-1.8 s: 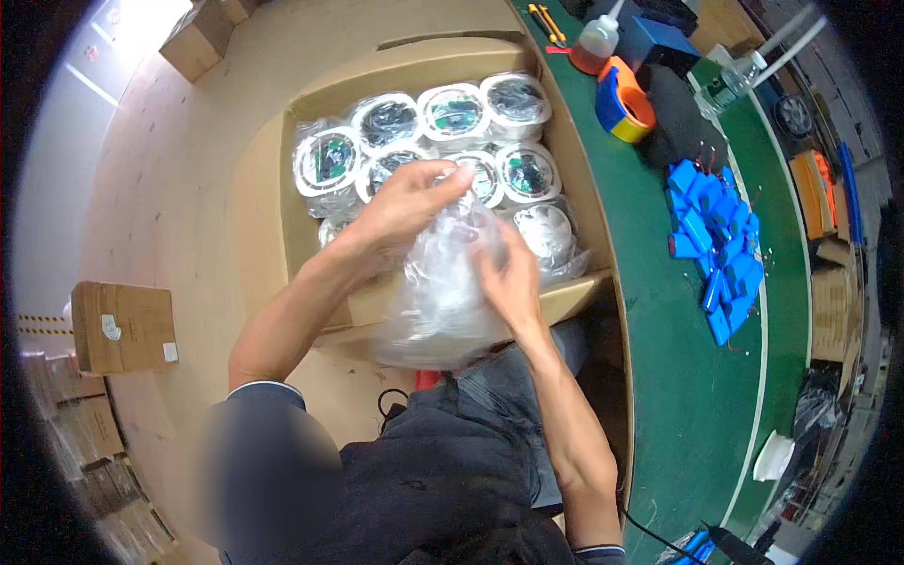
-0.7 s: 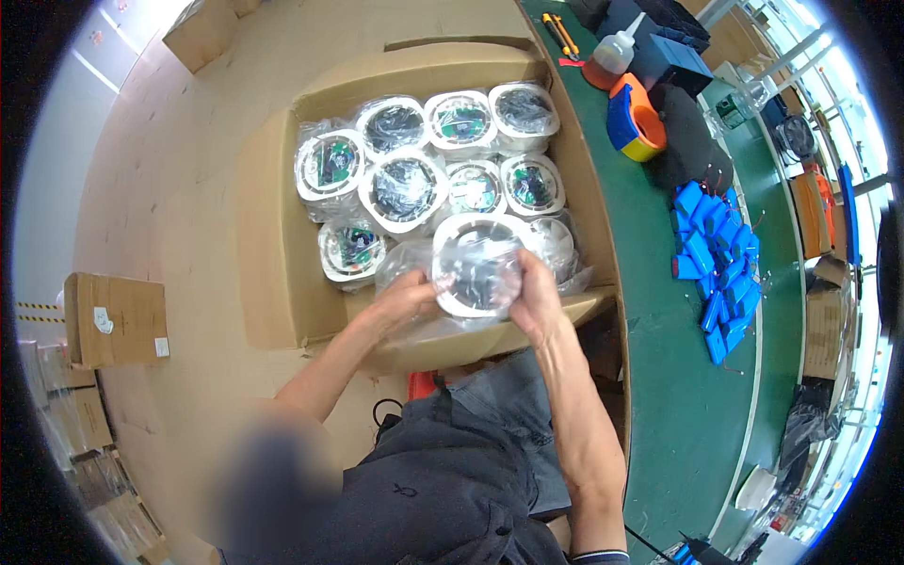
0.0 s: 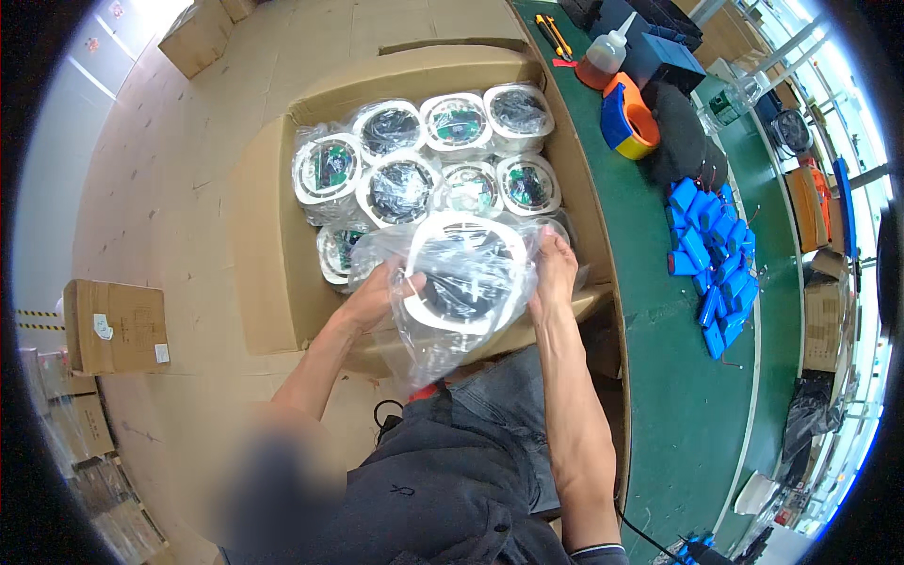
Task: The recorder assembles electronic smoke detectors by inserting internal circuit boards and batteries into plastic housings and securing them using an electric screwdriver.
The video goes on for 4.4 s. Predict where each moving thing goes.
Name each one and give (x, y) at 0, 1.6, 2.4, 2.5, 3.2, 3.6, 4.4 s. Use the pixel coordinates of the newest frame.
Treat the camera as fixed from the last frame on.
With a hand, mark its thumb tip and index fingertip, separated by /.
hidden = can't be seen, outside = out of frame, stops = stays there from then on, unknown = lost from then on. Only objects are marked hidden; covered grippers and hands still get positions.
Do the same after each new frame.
white smoke detector housing: (468, 274) (595, 186) (681, 426) (681, 426) (682, 438) (673, 430) (674, 423)
round black cover: (469, 275) (593, 176) (683, 425) (683, 425) (684, 438) (673, 427) (674, 425)
flat pale prying tool: hidden outside outside outside (690, 525) (693, 524) (698, 511)
left hand: (422, 276)/(423, 259) (568, 169)/(579, 175) (699, 398)/(702, 361) (696, 406)/(711, 362) (659, 457)/(713, 446) (647, 449)/(704, 439) (657, 458)/(708, 442)
right hand: (544, 226)/(532, 233) (428, 262)/(427, 256) outside outside (644, 537)/(664, 517) (650, 533)/(667, 516) (658, 515)/(672, 495)

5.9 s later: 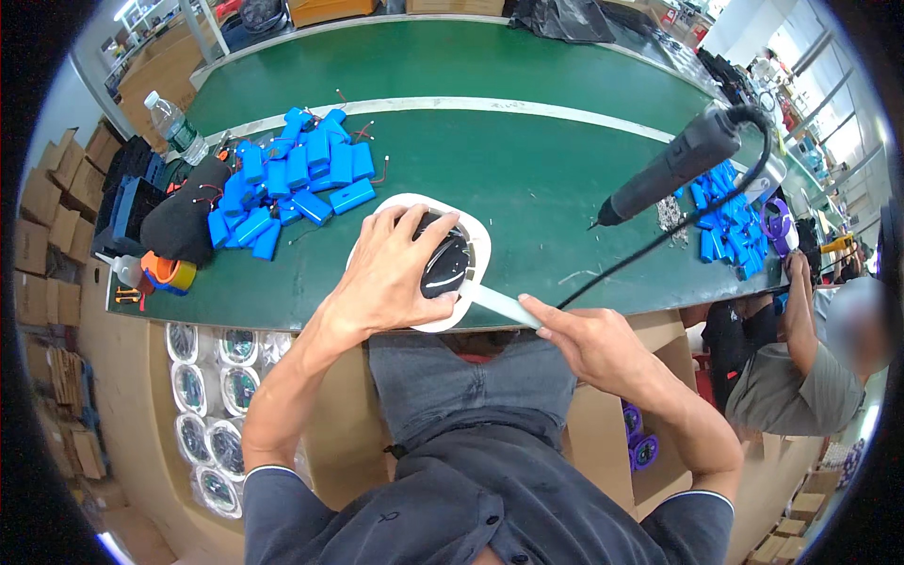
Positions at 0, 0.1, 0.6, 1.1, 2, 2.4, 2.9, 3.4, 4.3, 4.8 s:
white smoke detector housing: (427, 263) (432, 262) (429, 257) (442, 247) (403, 282) (398, 287) (401, 289) (406, 289) (396, 262) (398, 269)
round black cover: (431, 258) (435, 259) (430, 254) (448, 245) (405, 287) (402, 290) (405, 291) (411, 292) (399, 256) (398, 265)
flat pale prying tool: (514, 311) (514, 306) (500, 300) (508, 292) (507, 296) (497, 288) (506, 321) (503, 323) (499, 294) (493, 290)
left hand: (448, 291)/(456, 214) (448, 294)/(458, 217) (445, 299)/(452, 224) (459, 293)/(469, 215) (415, 335)/(426, 241) (414, 328)/(419, 237) (414, 328)/(422, 246) (420, 330)/(429, 251) (419, 293)/(396, 224) (414, 305)/(409, 234)
right hand: (551, 332)/(531, 296) (548, 332)/(527, 295) (531, 322)/(510, 285) (537, 314)/(523, 277) (535, 319)/(519, 283) (519, 307)/(500, 276) (545, 337)/(519, 305) (532, 342)/(509, 309) (536, 327)/(521, 286) (534, 313)/(514, 279)

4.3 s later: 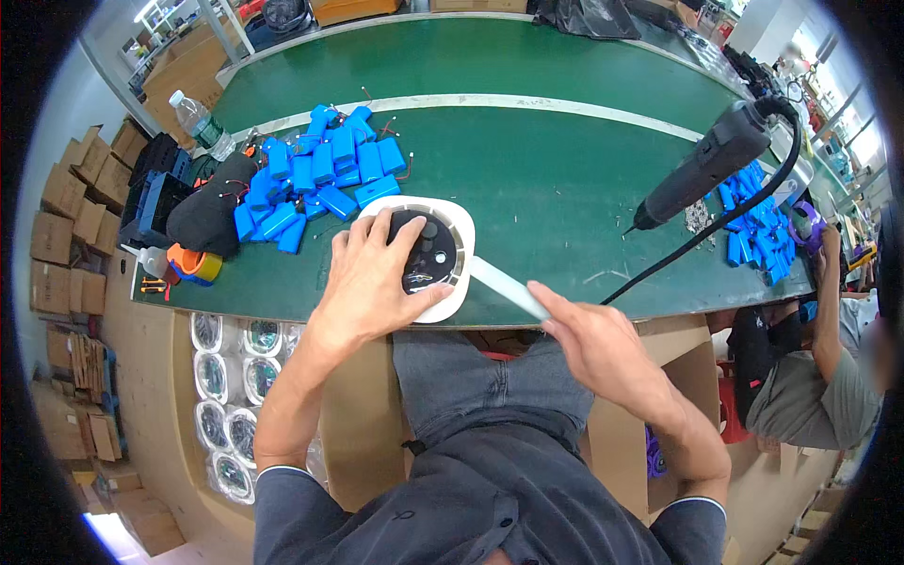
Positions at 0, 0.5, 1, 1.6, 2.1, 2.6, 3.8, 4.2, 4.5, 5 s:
white smoke detector housing: (417, 260) (417, 267) (424, 266) (418, 279) (414, 278) (433, 274) (450, 275) stops
round black cover: (420, 254) (416, 263) (428, 263) (420, 283) (418, 281) (431, 273) (450, 272) stops
flat pale prying tool: (517, 294) (511, 290) (486, 305) (520, 290) (494, 296) (521, 311) (521, 344) (520, 337) (518, 333) (506, 330)
left hand: (438, 291)/(416, 222) (433, 303)/(427, 232) (441, 303)/(438, 236) (414, 326)/(439, 249) (424, 321)/(435, 247) (419, 319)/(440, 242) (449, 318)/(445, 244) stops
right hand: (554, 328)/(539, 286) (552, 314)/(533, 279) (524, 321)/(501, 287) (568, 313)/(539, 277) (529, 316)/(504, 282) (568, 331)/(544, 298) (556, 375)/(538, 334) (541, 373)/(530, 331) (546, 366)/(539, 325) (517, 368)/(520, 325)

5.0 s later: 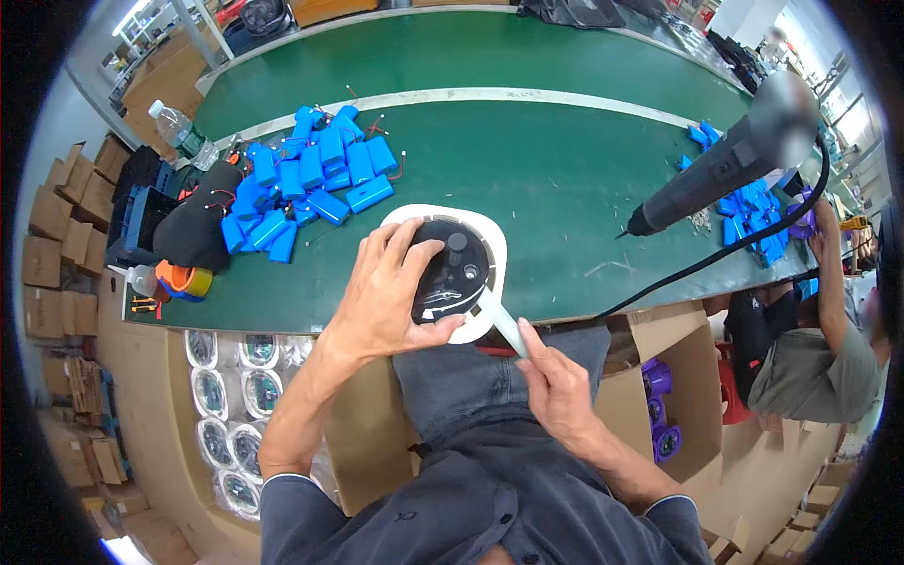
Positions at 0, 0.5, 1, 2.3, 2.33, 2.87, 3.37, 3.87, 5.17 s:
white smoke detector housing: (444, 273) (434, 275) (434, 275) (434, 275) (434, 275) (434, 275) (434, 275) (434, 275) (466, 264)
round black cover: (445, 268) (329, 229) (321, 248) (441, 110) (442, 109) (425, 101) (398, 95) (410, 120) (410, 120)
flat pale prying tool: (508, 328) (713, 361) (721, 267) (720, 258) stops
black corded electric screwdriver: (713, 168) (713, 168) (713, 168) (713, 168) (713, 168) (713, 168) (713, 168) (713, 168) (730, 185)
left hand: (450, 316)/(436, 243) (319, 265)/(312, 192) (279, 266)/(278, 213) (405, 91)/(447, 102) (409, 90)/(451, 101) (405, 79)/(435, 91) (381, 83)/(391, 89) (387, 104)/(367, 98) (430, 273)/(414, 247)
right hand: (522, 365)/(523, 322) (686, 387)/(687, 345) (720, 277)/(720, 261) (724, 313)/(725, 302) (723, 316)/(724, 305) (700, 275)/(701, 264) (701, 278)/(698, 265) (704, 289)/(700, 276) (687, 204)/(701, 130)

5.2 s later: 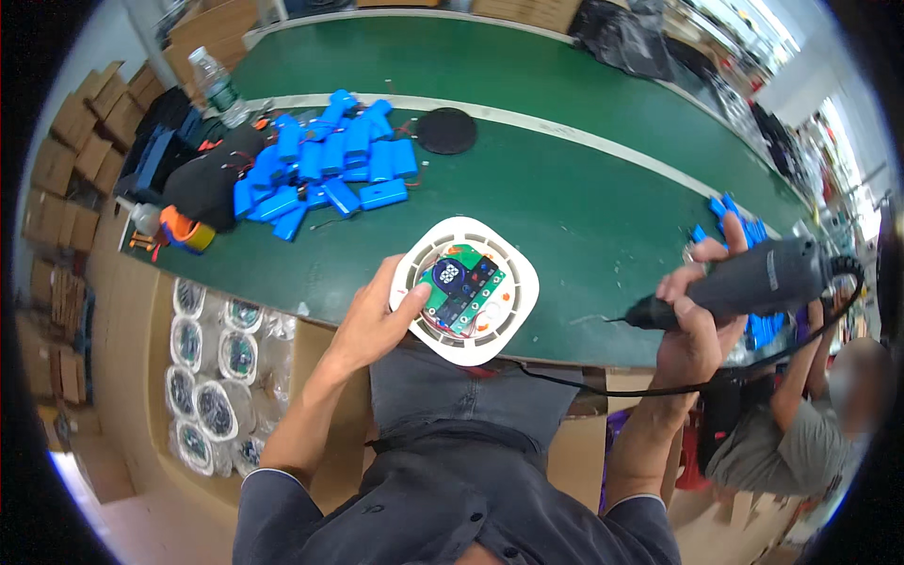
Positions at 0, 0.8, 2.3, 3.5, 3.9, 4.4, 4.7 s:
white smoke detector housing: (465, 291) (515, 297) hidden (534, 262) stops
black corded electric screwdriver: (734, 284) (715, 256) (697, 248) (684, 238) (733, 238) (653, 147) (629, 136)
left hand: (428, 292)/(419, 261) (501, 352)/(502, 245) unknown
right hand: (688, 293)/(723, 221) (622, 240)/(649, 218) (619, 240)/(636, 216) (583, 250)/(606, 225) (657, 219)/(676, 193) (584, 154)/(594, 133) (560, 151)/(569, 129)

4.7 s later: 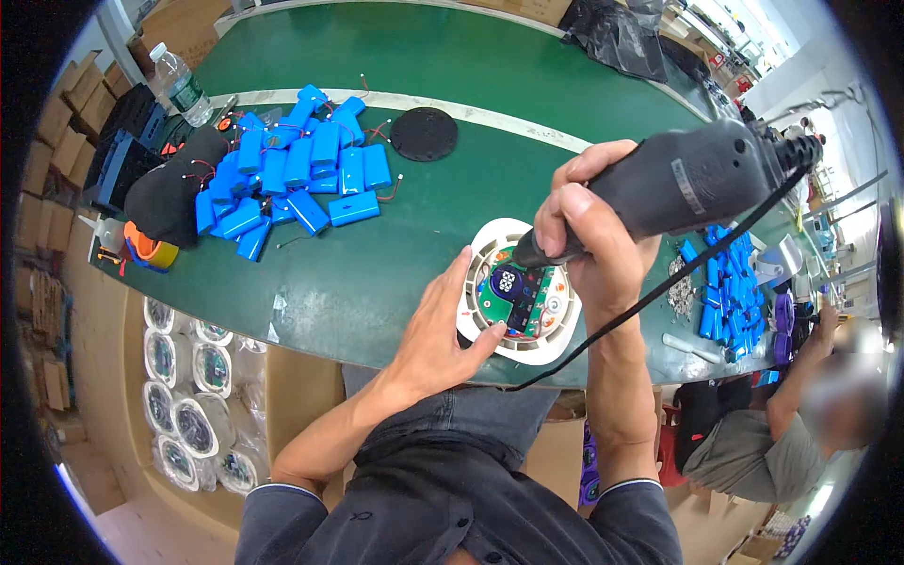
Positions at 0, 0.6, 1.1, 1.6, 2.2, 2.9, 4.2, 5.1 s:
black corded electric screwdriver: (653, 191) (633, 177) (627, 193) (746, 333) (733, 397) (720, 394) (702, 342) (691, 335)
right hand: (564, 194)/(576, 164) (543, 181)/(558, 154) (497, 217)/(523, 190) (683, 326)/(709, 293) (670, 399)/(699, 366) (665, 393)/(683, 370) (631, 336)/(652, 304) (582, 336)/(608, 317)

